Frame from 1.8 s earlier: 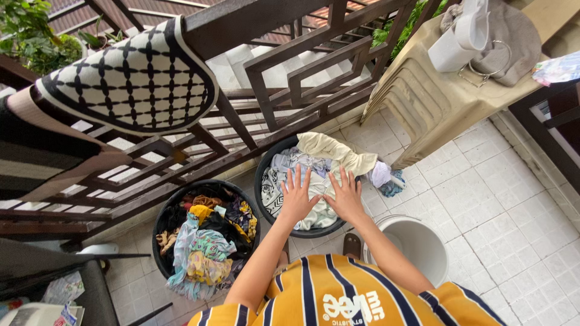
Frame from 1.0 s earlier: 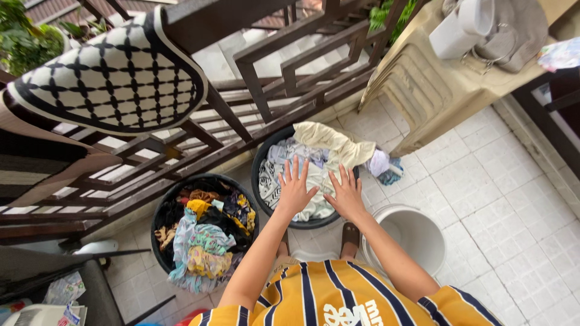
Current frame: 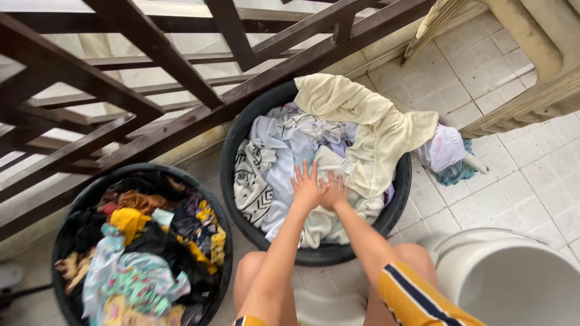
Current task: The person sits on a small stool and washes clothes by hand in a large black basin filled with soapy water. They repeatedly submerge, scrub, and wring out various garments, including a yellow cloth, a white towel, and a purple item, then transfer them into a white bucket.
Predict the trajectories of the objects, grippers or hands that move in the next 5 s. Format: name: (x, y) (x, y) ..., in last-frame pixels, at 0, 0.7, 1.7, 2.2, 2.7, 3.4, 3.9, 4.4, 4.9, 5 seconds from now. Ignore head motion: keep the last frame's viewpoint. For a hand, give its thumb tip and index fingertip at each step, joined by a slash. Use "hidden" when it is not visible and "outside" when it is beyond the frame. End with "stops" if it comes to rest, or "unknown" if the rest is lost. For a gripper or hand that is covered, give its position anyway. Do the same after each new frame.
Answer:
pale yellow cloth: (373, 127) (383, 143) (354, 177) (338, 181) (337, 147) (328, 188) (325, 190) (330, 202) (320, 197) (322, 198)
left hand: (329, 186)/(314, 161) (329, 189)/(319, 161) (302, 200)/(299, 192) (318, 203)/(312, 188) (330, 202)/(311, 173) (300, 174)/(296, 175) (322, 198)/(326, 192) (322, 171)/(327, 171) (308, 186)/(304, 175) (309, 179)/(304, 168)
right hand: (314, 194)/(319, 176) (339, 174)/(340, 164) (289, 211)/(289, 211) (336, 156)/(338, 149) (323, 193)/(327, 169) (332, 239)/(335, 225) (319, 181)/(328, 164) (347, 177)/(348, 166) (314, 176)/(325, 165) (319, 171)/(324, 170)

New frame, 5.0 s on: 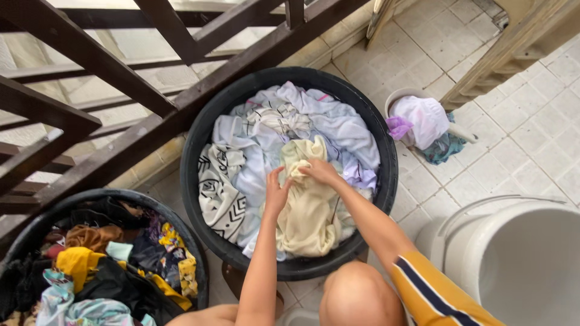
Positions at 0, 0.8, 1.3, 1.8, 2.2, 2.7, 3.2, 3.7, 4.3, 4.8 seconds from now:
pale yellow cloth: (306, 199) (316, 205) (330, 215) (322, 210) (332, 203) (349, 187) (372, 223) (389, 243) (396, 248) (384, 246)
small white and green stool: (301, 319) (301, 319) (301, 319) (301, 319) (301, 319) (301, 319) (301, 319) outside outside outside
left hand: (289, 181)/(282, 169) (312, 153)/(324, 158) (361, 205)/(338, 159) (367, 193)/(361, 172) (359, 171)/(357, 163) (392, 171)/(393, 160) (455, 272)/(459, 265) (412, 287)/(426, 282) (415, 297)/(430, 291) (413, 300)/(424, 292)
right hand: (299, 170)/(305, 168) (333, 166)/(332, 150) (356, 174)/(353, 166) (350, 178)/(351, 175) (348, 147)/(349, 135) (385, 183)/(397, 170) (408, 281)/(427, 281) outside (393, 257)/(405, 258) (385, 306)/(393, 306)

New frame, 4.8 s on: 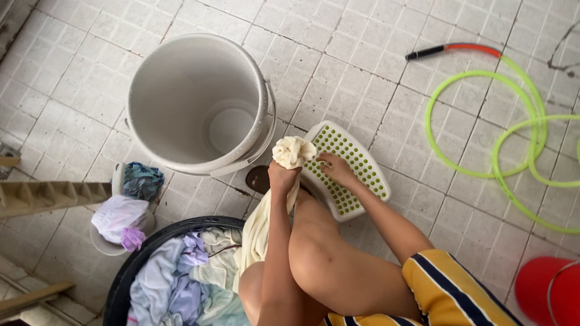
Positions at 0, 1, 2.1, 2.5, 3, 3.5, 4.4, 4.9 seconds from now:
pale yellow cloth: (270, 204) (247, 204) (237, 169) (234, 171) (242, 169) (248, 194) (241, 191) (239, 181)
small white and green stool: (344, 170) (363, 150) stops
left hand: (301, 165)/(291, 155) (207, 176)/(192, 175) (226, 151)/(225, 143) (214, 143)/(212, 138) (232, 145)/(204, 140) (258, 192)/(239, 181) (219, 154)/(217, 152) (212, 160)/(208, 159)
right hand: (321, 168)/(318, 159) (227, 202)/(226, 198) (226, 151)/(205, 142) (228, 187)/(221, 169) (220, 169)/(221, 164) (220, 176)/(226, 173) (235, 203)/(221, 182) (219, 177)/(217, 177)

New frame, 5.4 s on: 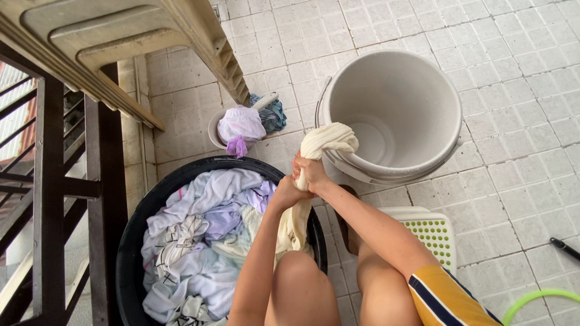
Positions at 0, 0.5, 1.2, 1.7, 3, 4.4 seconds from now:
pale yellow cloth: (304, 186) (286, 181) (260, 190) (270, 201) (242, 224) (324, 157)
left hand: (313, 196)/(307, 187) (277, 168)/(276, 159) (272, 219)/(262, 201) (255, 204)/(252, 196) (192, 256)/(183, 247) (294, 188)/(276, 175)
right hand: (295, 164)/(301, 162) (263, 203)/(258, 185) (238, 192)/(242, 190) (253, 235)/(244, 219) (226, 209)/(217, 208) (327, 158)/(334, 146)

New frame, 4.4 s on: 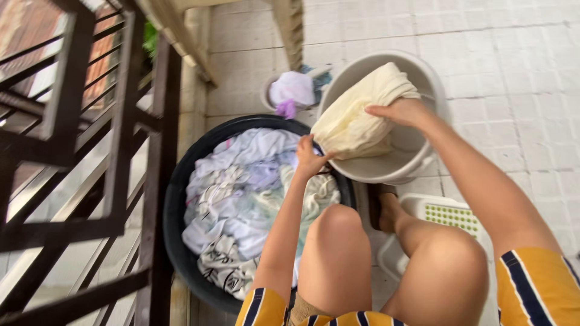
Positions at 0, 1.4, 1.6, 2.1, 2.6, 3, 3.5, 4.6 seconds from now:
pale yellow cloth: (364, 113) outside outside outside hidden hidden hidden hidden
left hand: (326, 146)/(312, 132) outside outside unknown
right hand: (366, 115)/(375, 108) outside outside outside outside outside outside outside

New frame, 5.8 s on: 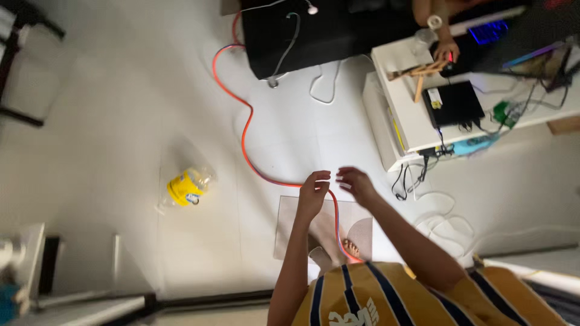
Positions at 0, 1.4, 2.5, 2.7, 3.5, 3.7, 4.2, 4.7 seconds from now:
left hand: (327, 184)/(327, 174) (418, 283)/(427, 279) outside outside outside outside outside outside
right hand: (345, 174)/(341, 169) (436, 299)/(442, 289) outside outside outside outside outside outside

